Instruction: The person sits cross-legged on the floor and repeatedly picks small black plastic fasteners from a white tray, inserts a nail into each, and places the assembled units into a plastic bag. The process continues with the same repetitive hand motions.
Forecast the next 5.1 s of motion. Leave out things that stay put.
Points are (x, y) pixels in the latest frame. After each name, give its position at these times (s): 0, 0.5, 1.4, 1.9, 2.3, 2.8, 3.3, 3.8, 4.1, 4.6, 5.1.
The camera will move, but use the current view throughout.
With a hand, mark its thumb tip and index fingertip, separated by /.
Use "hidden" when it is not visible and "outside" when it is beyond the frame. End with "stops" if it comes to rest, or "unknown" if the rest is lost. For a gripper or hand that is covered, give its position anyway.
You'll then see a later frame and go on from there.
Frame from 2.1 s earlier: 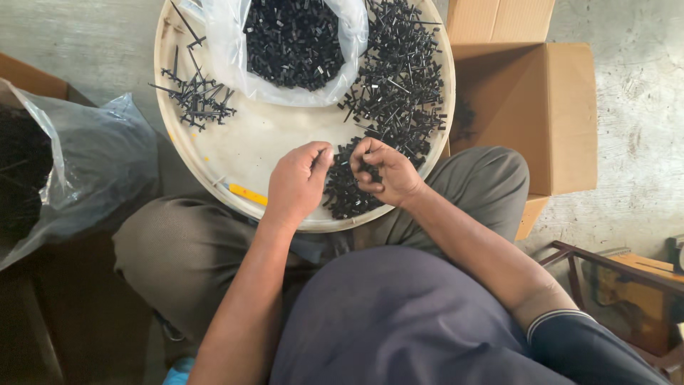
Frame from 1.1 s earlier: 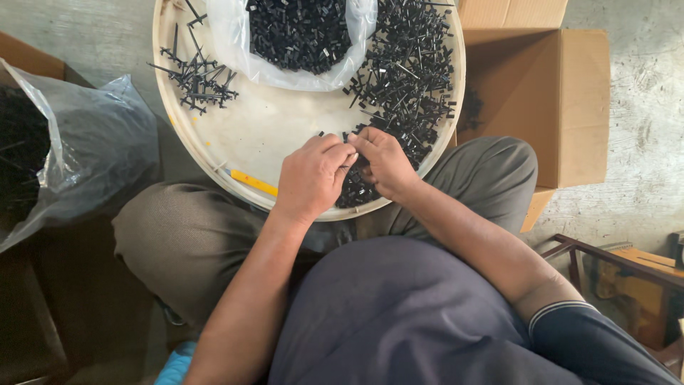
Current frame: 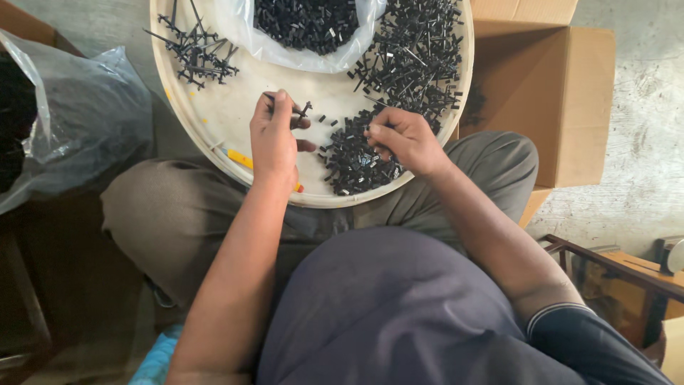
bunch of assembled black nail fasteners: (298, 115) (259, 106) hidden hidden hidden hidden hidden hidden hidden hidden hidden
bunch of assembled black nail fasteners: hidden hidden hidden hidden hidden hidden hidden hidden hidden (315, 164) (295, 158)
left hand: (282, 97)/(291, 109) (270, 99)/(275, 108) (245, 110)/(234, 96) (302, 147)/(294, 135) (328, 161)/(319, 145) (323, 157)/(321, 156) (328, 166)/(328, 162) (334, 167)/(327, 163) (332, 166)/(326, 160) (327, 160)/(318, 159) (315, 147)/(304, 160)
right hand: (374, 130)/(370, 135) (386, 154)/(383, 143) (417, 147)/(430, 121) (367, 143)/(372, 128) (352, 168)/(339, 157) (366, 153)/(354, 131) (352, 144)/(337, 137) (341, 158)/(339, 157) (358, 127)/(355, 148) (335, 162)/(342, 168) (359, 152)/(352, 149)

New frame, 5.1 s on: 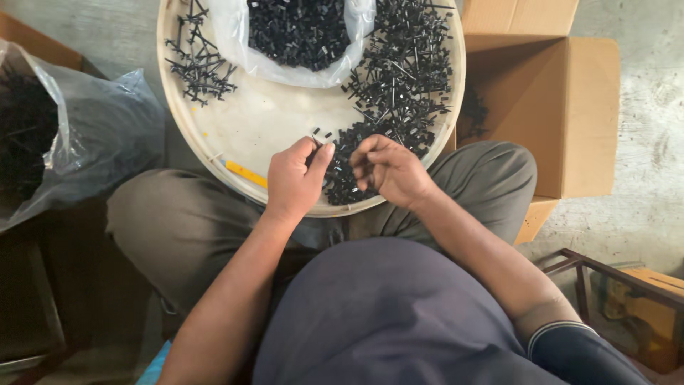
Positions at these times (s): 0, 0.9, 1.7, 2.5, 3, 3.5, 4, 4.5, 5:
bunch of assembled black nail fasteners: (311, 156) hidden (307, 161) (324, 163) (340, 165) (326, 161) (314, 158) (313, 154) (328, 158)
left hand: (330, 146)/(320, 158) (347, 158)/(331, 168) (310, 139)/(306, 141) (346, 158)/(334, 167) (354, 166)/(345, 166) (350, 157)/(341, 154) (321, 135)/(317, 156) (337, 141)/(325, 152) (356, 163)/(345, 163)
right hand: (372, 151)/(366, 148) (349, 162)/(352, 171) (373, 161)/(377, 157) (355, 183)/(352, 173) (358, 162)/(360, 163) (376, 154)/(369, 158) (364, 174)/(368, 173) (356, 165)/(355, 158) (356, 157)/(363, 168)

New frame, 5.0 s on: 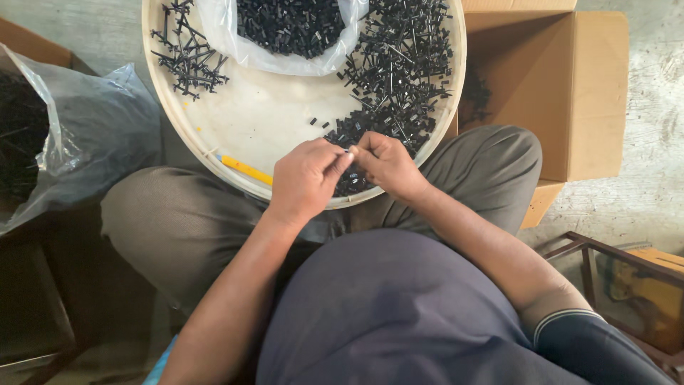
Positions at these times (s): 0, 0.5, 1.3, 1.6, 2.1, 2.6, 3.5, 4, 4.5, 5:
bunch of assembled black nail fasteners: (321, 152) (337, 156) (294, 152) (294, 159) (310, 169) (319, 158) (326, 165) (319, 156) (303, 148) (315, 156)
left hand: (351, 156)/(339, 157) (345, 154)/(334, 155) (287, 127)/(291, 133) (298, 133)/(289, 133) (318, 138)/(328, 139) (336, 147)/(333, 146) (347, 156)/(339, 155) (333, 143)/(325, 151) (325, 136)/(318, 147) (355, 159)/(340, 162)
right hand: (351, 150)/(359, 160) (346, 161)/(342, 171) (375, 145)/(375, 146) (425, 103)/(426, 104) (386, 130)/(388, 120) (363, 149)/(359, 132) (375, 121)/(373, 139) (347, 167)/(357, 165) (371, 139)/(360, 144) (356, 137)/(361, 155)

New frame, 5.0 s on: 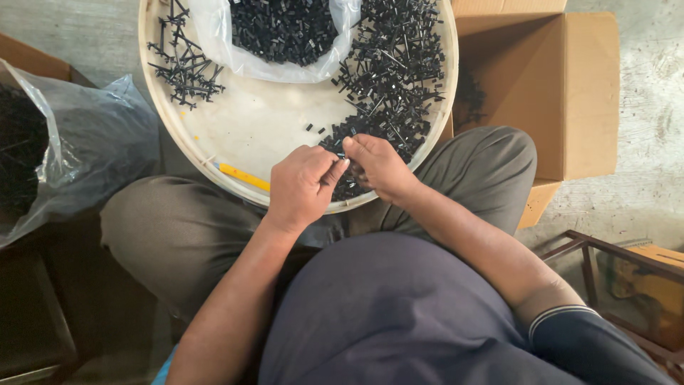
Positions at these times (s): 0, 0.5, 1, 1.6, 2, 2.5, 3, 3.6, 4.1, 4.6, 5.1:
bunch of assembled black nail fasteners: (307, 160) (320, 168) (306, 161) (286, 155) (276, 150) (322, 169) (320, 158) (323, 164) (327, 182) (320, 168) (290, 154)
left hand: (347, 161)/(332, 166) (336, 149)/(324, 152) (318, 153)/(307, 170) (273, 125)/(278, 130) (299, 136)/(284, 147) (339, 160)/(337, 150) (331, 151)/(329, 146) (335, 155)/(331, 151) (346, 164)/(342, 160) (335, 154)/(330, 151) (310, 139)/(315, 149)
right hand: (349, 140)/(355, 157) (342, 152)/(347, 166) (327, 182)/(340, 177) (372, 145)/(365, 135) (406, 142)/(415, 133) (379, 149)/(392, 154) (356, 147)/(356, 135) (353, 140)/(353, 129) (352, 134)/(357, 152) (343, 162)/(353, 165) (370, 146)/(363, 147)

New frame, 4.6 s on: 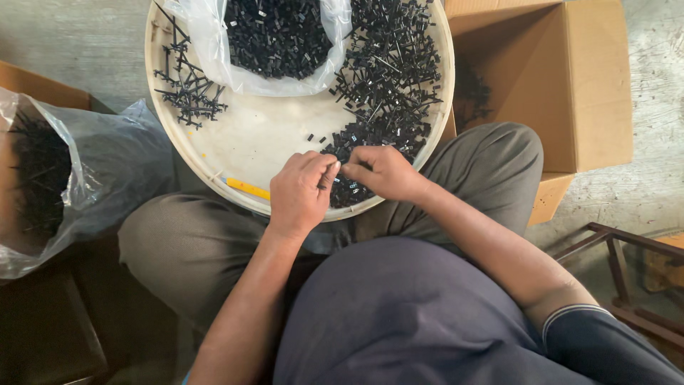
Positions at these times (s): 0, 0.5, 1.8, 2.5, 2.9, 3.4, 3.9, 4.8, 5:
bunch of assembled black nail fasteners: (323, 179) (294, 167) (317, 174) (314, 193) (314, 181) (320, 186) (316, 180) (302, 167) (318, 176)
left hand: (337, 164)/(332, 162) (312, 151)/(318, 161) (329, 160)/(317, 169) (323, 201)/(314, 187) (327, 182)/(321, 180) (340, 181)/(333, 176) (334, 172)/(326, 165) (322, 162)/(324, 165) (338, 174)/(340, 175)
right hand: (346, 171)/(357, 173) (371, 154)/(364, 155) (340, 178)/(349, 175) (377, 141)/(374, 152) (358, 156)/(355, 163) (343, 168)/(349, 175) (352, 164)/(351, 175) (365, 163)/(355, 160) (359, 153)/(343, 164)

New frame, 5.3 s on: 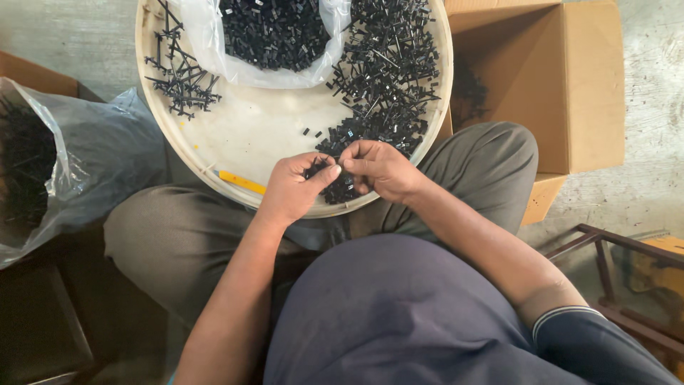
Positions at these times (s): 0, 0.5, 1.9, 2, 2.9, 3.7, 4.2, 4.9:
handful of small black plastic pieces: hidden hidden hidden hidden (376, 158) (413, 119) (409, 123) hidden
left hand: (337, 171)/(335, 169) (334, 161)/(326, 160) (335, 173)/(329, 166) (339, 175)/(332, 170) outside/(125, 9) (393, 171)/(366, 127) (351, 133)/(328, 117) (357, 180)/(354, 171)
right hand: (348, 157)/(344, 161) (341, 168)/(348, 164) (349, 164)/(350, 177) (347, 174)/(351, 184) (380, 142)/(372, 144) (429, 93)/(411, 108) (424, 96)/(408, 111) (349, 154)/(352, 166)

